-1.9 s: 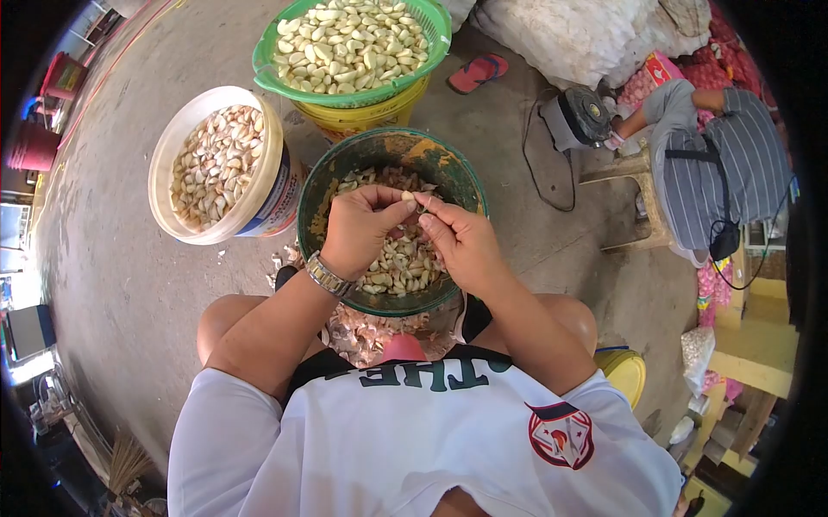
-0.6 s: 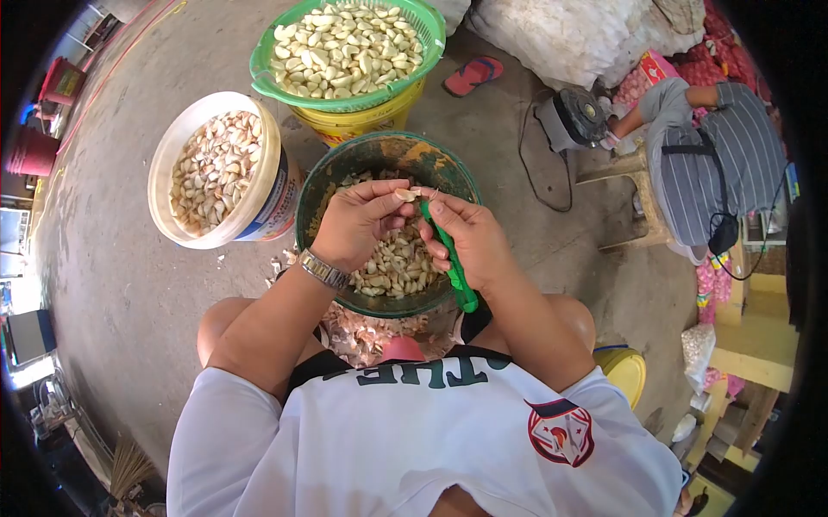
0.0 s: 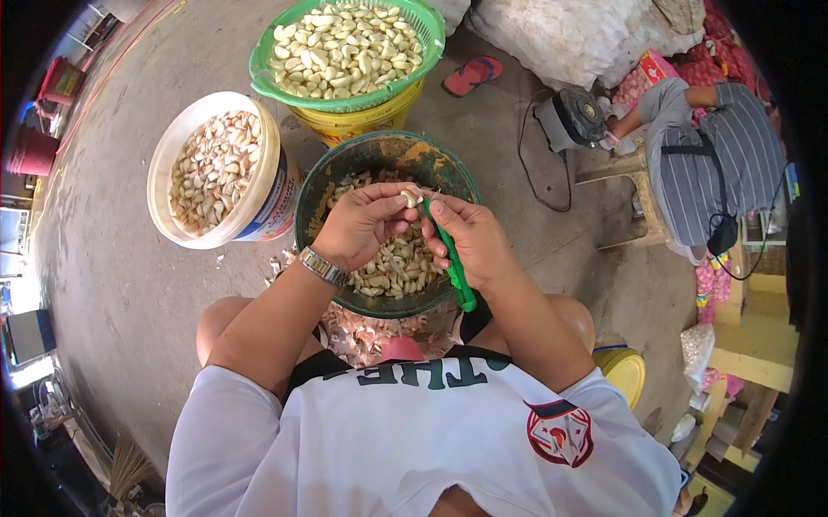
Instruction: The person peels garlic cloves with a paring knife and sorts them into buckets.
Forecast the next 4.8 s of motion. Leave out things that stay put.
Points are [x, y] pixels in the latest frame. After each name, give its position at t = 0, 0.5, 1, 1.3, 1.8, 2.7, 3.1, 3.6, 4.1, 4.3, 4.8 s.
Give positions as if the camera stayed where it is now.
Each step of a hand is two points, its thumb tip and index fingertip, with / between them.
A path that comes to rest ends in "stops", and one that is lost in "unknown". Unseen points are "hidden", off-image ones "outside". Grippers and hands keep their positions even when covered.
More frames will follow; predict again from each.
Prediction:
green utility knife: [450, 255] [450, 256] [450, 257] [458, 276] [451, 254] [453, 280] [451, 258] [462, 249] [484, 280] [491, 286] [510, 270]
garlic clove: [410, 198] [410, 193] [410, 198] [410, 200] [411, 201] [408, 203] [409, 198] [392, 184] [393, 176] [336, 57] hidden
left hand: [402, 197]/[413, 188] [401, 198]/[406, 189] [403, 202]/[406, 196] [403, 202]/[405, 196] [402, 202]/[407, 193] [405, 205]/[405, 200] [398, 198]/[405, 187] [383, 184]/[392, 173] [392, 181]/[393, 174] [340, 61]/[331, 47] [388, 227]/[406, 214]
right hand: [435, 205]/[417, 199] [430, 212]/[419, 188] [426, 212]/[417, 192] [419, 224]/[410, 195] [435, 200]/[418, 192] [419, 217]/[411, 200] [432, 209]/[417, 196] [456, 196]/[440, 182] [450, 212]/[438, 193] [461, 214]/[450, 194] [492, 210]/[483, 189]

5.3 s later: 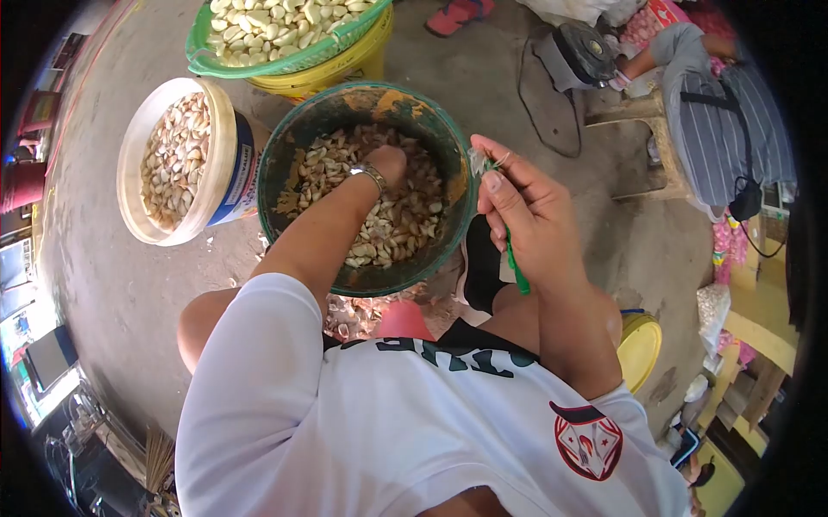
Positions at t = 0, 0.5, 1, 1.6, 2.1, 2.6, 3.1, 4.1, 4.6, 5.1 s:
green utility knife: [511, 248] [516, 259] [520, 269] [516, 267] [506, 264] [507, 266] [497, 226] [499, 241] [498, 246] [502, 265]
left hand: [390, 173]/[390, 163] [399, 215]/[390, 205] [377, 224]/[376, 212] [352, 206]/[351, 190] [331, 171]/[312, 169] [340, 162]/[337, 155] [364, 157]/[358, 152] [366, 162]/[350, 167] [381, 168]/[372, 161] [377, 169]/[370, 161]
right hand: [488, 177]/[477, 145] [493, 186]/[483, 155] [498, 192]/[486, 158] [491, 194]/[481, 159] [473, 188]/[467, 157] [472, 187]/[464, 156] [472, 184]/[466, 154] [471, 193]/[467, 161] [468, 194]/[464, 161] [472, 189]/[468, 156]

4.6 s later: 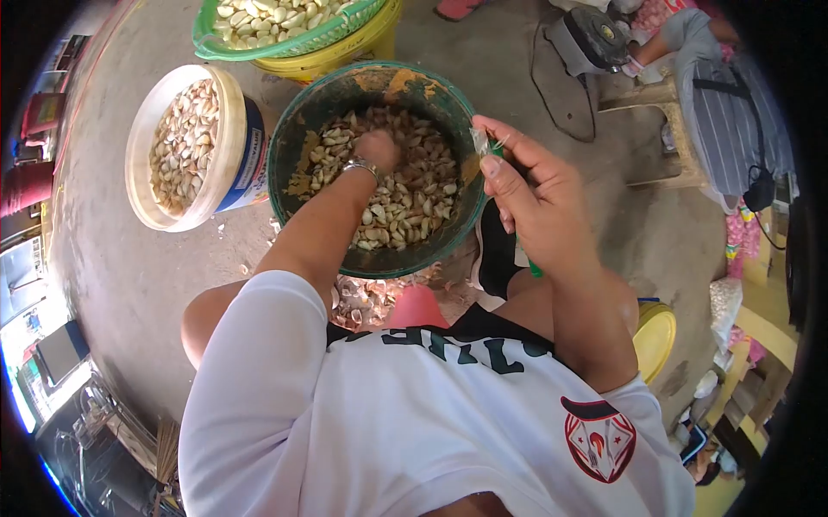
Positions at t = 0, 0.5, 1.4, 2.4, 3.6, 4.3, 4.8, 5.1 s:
green utility knife: [517, 220] [522, 239] [519, 248] [516, 189] [436, 276] [413, 337] [398, 231] [425, 197]
garlic clove: hidden hidden hidden hidden [353, 214] [346, 329] [323, 150] [355, 128]
left hand: [394, 150]/[385, 143] [390, 149]/[382, 143] [400, 299]/[387, 286] [385, 171]/[382, 158] [355, 233]/[361, 207] [345, 341]/[345, 324] [325, 157]/[324, 149] [356, 138]/[354, 130]
right hand: [485, 165]/[481, 133] [490, 159]/[485, 127] [476, 182]/[472, 138] [495, 150]/[488, 109] [399, 186]/[378, 217] [352, 276]/[356, 286] [346, 181]/[333, 148] [383, 155]/[370, 127]

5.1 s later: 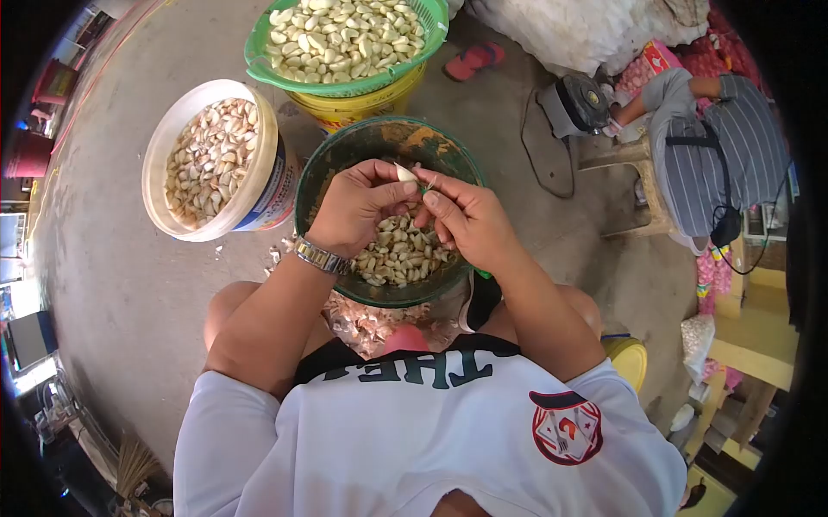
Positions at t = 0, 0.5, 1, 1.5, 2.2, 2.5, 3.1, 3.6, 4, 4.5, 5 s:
green utility knife: [454, 235] [460, 246] [468, 250] [463, 248] [464, 239] [470, 236] [463, 254] [479, 265] [487, 292] [492, 312] [469, 272]
garlic clove: [406, 174] [410, 177] [412, 181] [418, 188] [411, 181] [400, 171] [424, 191] [411, 197] [362, 69] hidden hidden
left hand: [407, 182]/[404, 176] [409, 187]/[414, 179] [411, 187]/[418, 173] [415, 194]/[420, 187] [405, 183]/[417, 171] [390, 170]/[408, 160] [414, 192]/[428, 177] [407, 208]/[416, 188] [366, 77]/[369, 57] [391, 217]/[403, 204] [414, 216]/[410, 207]
right hand: [427, 199]/[416, 176] [434, 200]/[421, 183] [439, 189]/[428, 172] [431, 198]/[422, 178] [455, 179]/[433, 180] [476, 175]/[444, 171] [435, 218]/[428, 187] [461, 219]/[434, 214] [414, 349]/[421, 339] [418, 338]/[424, 333] [431, 223]/[418, 206]

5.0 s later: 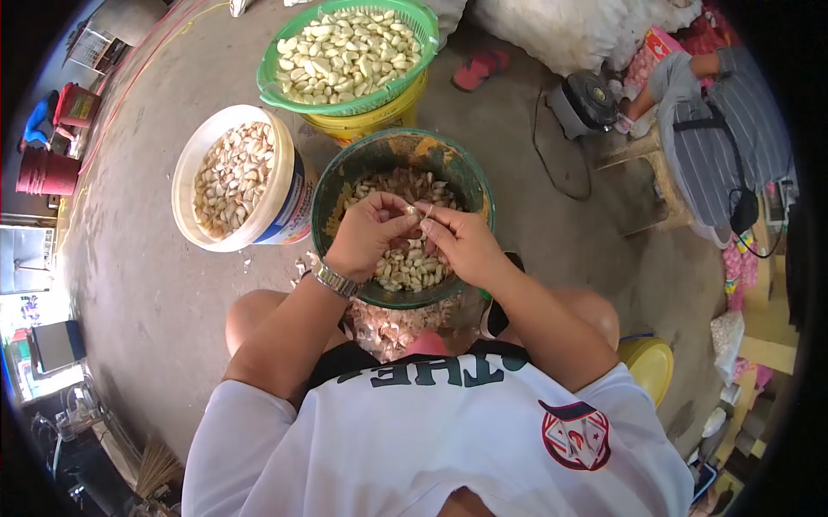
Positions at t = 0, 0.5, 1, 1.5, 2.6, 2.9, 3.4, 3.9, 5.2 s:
green utility knife: [466, 268] [460, 262] [456, 253] [453, 249] [453, 242] [457, 244] [456, 258] [449, 239] [467, 228]
garlic clove: [411, 212] [399, 189] [400, 190] [404, 187] [412, 188] [414, 191] [407, 187] [408, 186] [417, 202]
left hand: [410, 218]/[408, 210] [396, 189]/[400, 180] [405, 197]/[397, 184] [399, 190]/[403, 180] [397, 187]/[409, 177] [413, 202]/[422, 180] [403, 190]/[403, 178] [400, 189]/[406, 182] [402, 207]/[417, 190]
right hand: [425, 222]/[415, 208] [421, 205]/[410, 193] [419, 206]/[409, 192] [425, 195]/[411, 190] [435, 190]/[418, 187] [442, 187]/[426, 184] [427, 206]/[425, 177] [435, 201]/[431, 164] [470, 169]/[439, 171]

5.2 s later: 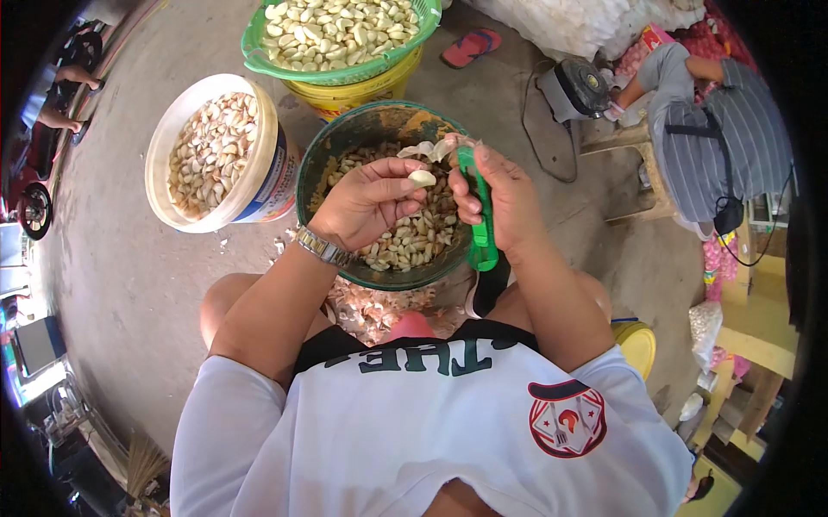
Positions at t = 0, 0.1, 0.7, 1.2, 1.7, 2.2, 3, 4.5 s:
green utility knife: [477, 209] [486, 222] [420, 307] [514, 288] [516, 288] [517, 286] [474, 265] [458, 238]
garlic clove: [422, 178] [417, 187] [355, 52] hidden hidden hidden hidden hidden
left hand: [407, 183]/[422, 166] [405, 189]/[419, 175] [371, 52]/[363, 41] [382, 219]/[382, 213] [428, 237]/[440, 219] [423, 208]/[418, 207] [410, 186]/[414, 169] [406, 171]/[404, 169]
right hand: [484, 147]/[449, 147] [480, 163]/[442, 173] [432, 310]/[431, 310] [440, 301]/[436, 296] [440, 301]/[440, 293] [443, 299]/[443, 291] [430, 211]/[415, 189] [436, 176]/[422, 167]

